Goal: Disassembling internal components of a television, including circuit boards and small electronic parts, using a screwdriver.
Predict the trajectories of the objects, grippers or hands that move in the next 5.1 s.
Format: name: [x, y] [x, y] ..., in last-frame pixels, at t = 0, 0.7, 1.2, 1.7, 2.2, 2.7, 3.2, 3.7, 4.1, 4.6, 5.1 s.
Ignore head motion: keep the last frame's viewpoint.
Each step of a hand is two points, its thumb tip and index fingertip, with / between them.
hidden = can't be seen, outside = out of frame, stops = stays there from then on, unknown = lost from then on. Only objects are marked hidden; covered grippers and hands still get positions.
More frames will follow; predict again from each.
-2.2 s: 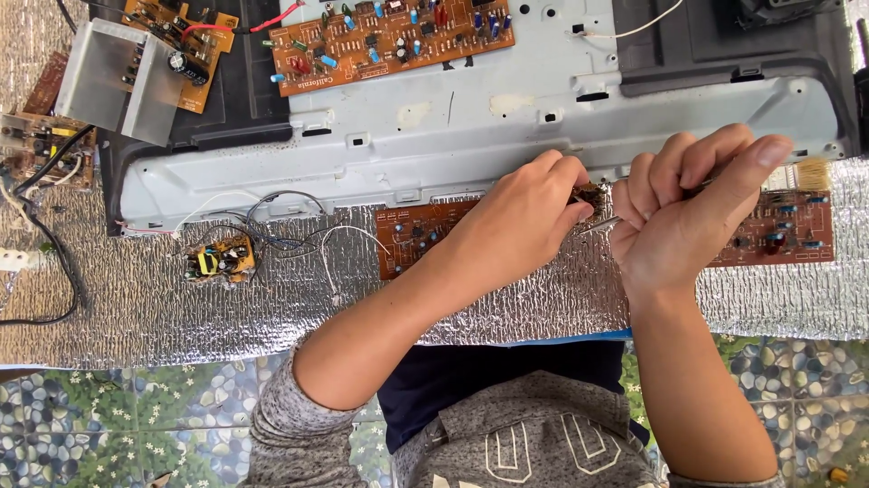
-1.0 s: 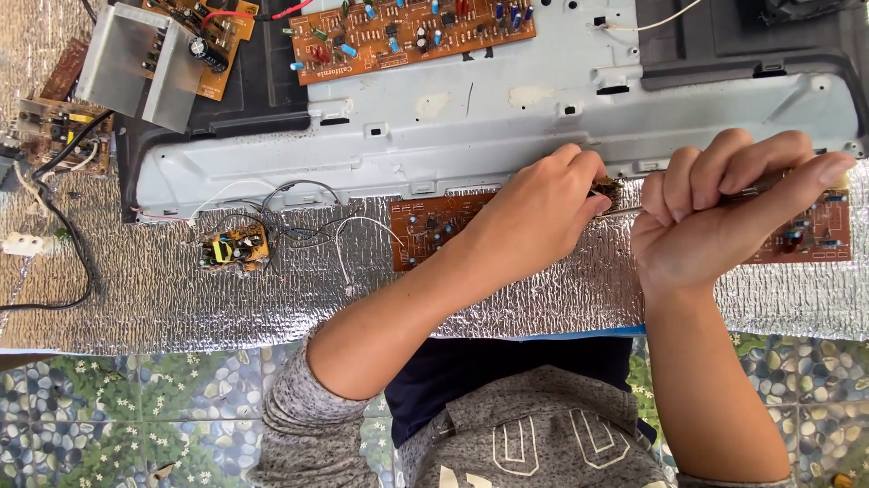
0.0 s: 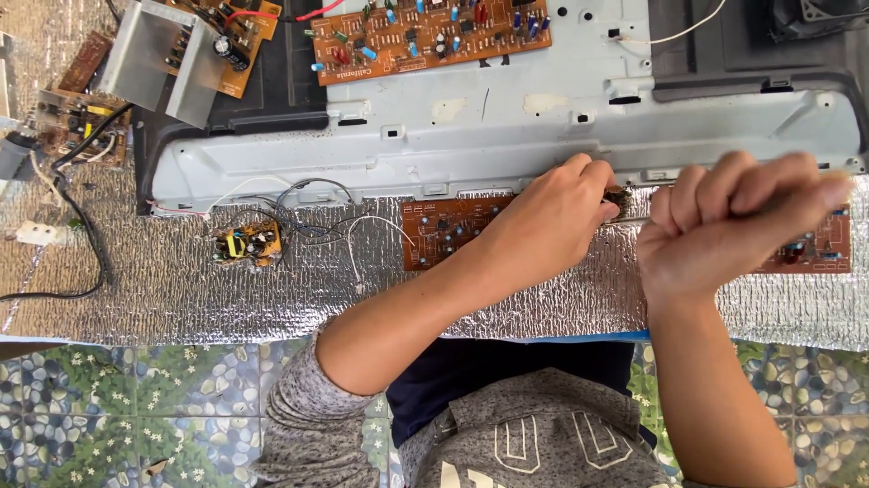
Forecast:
screwdriver with gold-capped handle: [706, 213] [705, 237] [720, 224] [722, 187] [734, 225] [723, 192] [746, 215] [710, 184] [725, 210] [737, 205] [721, 210]
left hand: [605, 208]/[601, 194] [608, 206]/[596, 198] [609, 205]/[602, 190] [610, 205]/[607, 187] [611, 202]/[606, 186] [611, 203]/[609, 187] [610, 200]/[606, 182] [609, 205]/[604, 186] [610, 199]/[602, 183] [611, 198]/[606, 177] [611, 197]/[605, 174]
right hand: [839, 198]/[754, 207] [831, 259]/[741, 243] [835, 236]/[737, 223] outside/[757, 178] [866, 246]/[754, 218] [866, 161]/[748, 175] outside/[757, 206] outside/[758, 167] outside/[763, 206] outside/[771, 203] outside/[748, 212]

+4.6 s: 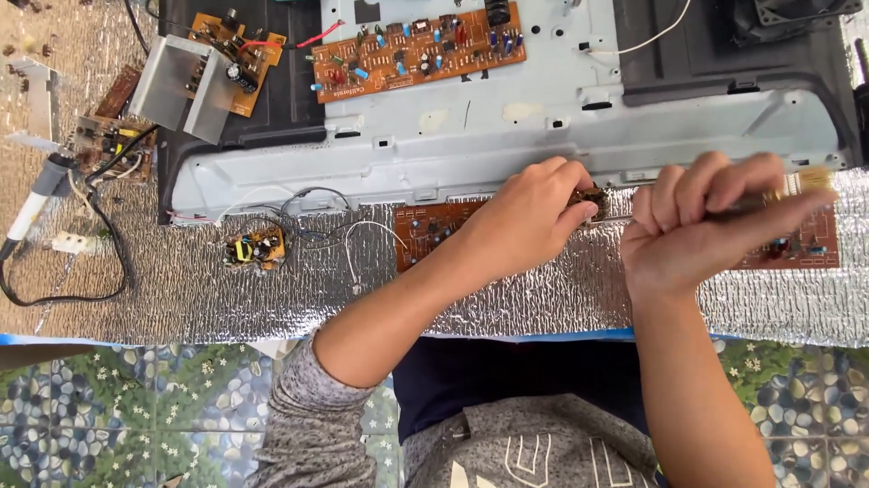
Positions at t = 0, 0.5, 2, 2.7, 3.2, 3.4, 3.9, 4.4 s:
screwdriver with gold-capped handle: [690, 210] [675, 214] [662, 223] [661, 220] [662, 236] [662, 241] [673, 235] [686, 226]
left hand: [586, 210]/[583, 191] [586, 209]/[582, 189] [583, 230]/[581, 215] [580, 233]/[580, 210] [586, 211]/[590, 197] [586, 211]/[586, 199] [589, 214]/[588, 200] [588, 212]/[590, 190]
right hand: [818, 209]/[725, 209] [797, 223]/[704, 217] [766, 209]/[688, 208] [748, 187]/[687, 210] [734, 229]/[691, 263] [736, 240]/[690, 272] [757, 227]/[702, 262] [792, 207]/[721, 248]

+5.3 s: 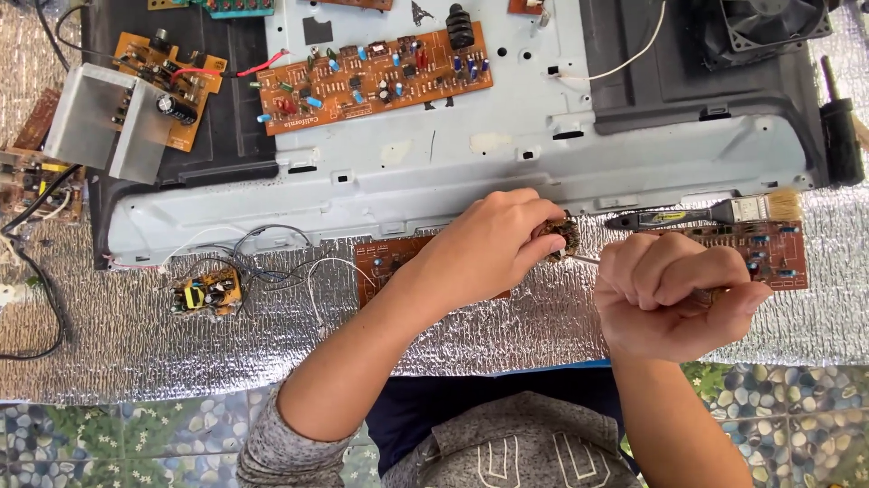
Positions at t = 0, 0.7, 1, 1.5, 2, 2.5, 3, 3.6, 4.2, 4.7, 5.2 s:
screwdriver with gold-capped handle: [649, 277] [657, 244] [655, 246] [663, 259] [654, 231] [645, 208] [638, 209] [682, 254] [670, 253] [658, 242] [658, 223]
right hand: [755, 288]/[674, 300] [766, 224]/[683, 256] [767, 222]/[685, 256] [778, 266]/[692, 276] [756, 214]/[674, 242] [756, 159]/[678, 198] [748, 154]/[671, 192] [812, 271]/[712, 271] [797, 272]/[699, 270] [780, 240]/[690, 255] [767, 187]/[689, 227]

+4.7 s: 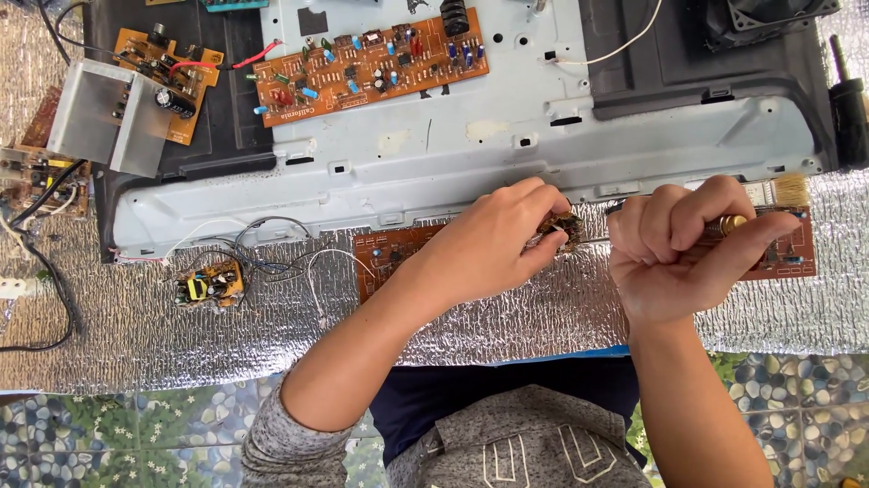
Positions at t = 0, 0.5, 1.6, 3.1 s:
screwdriver with gold-capped handle: [660, 232] [661, 212] [622, 216] [662, 240]
right hand: [786, 228]/[694, 245] [773, 173]/[692, 216] [694, 195]/[624, 240] [792, 240]/[690, 261]

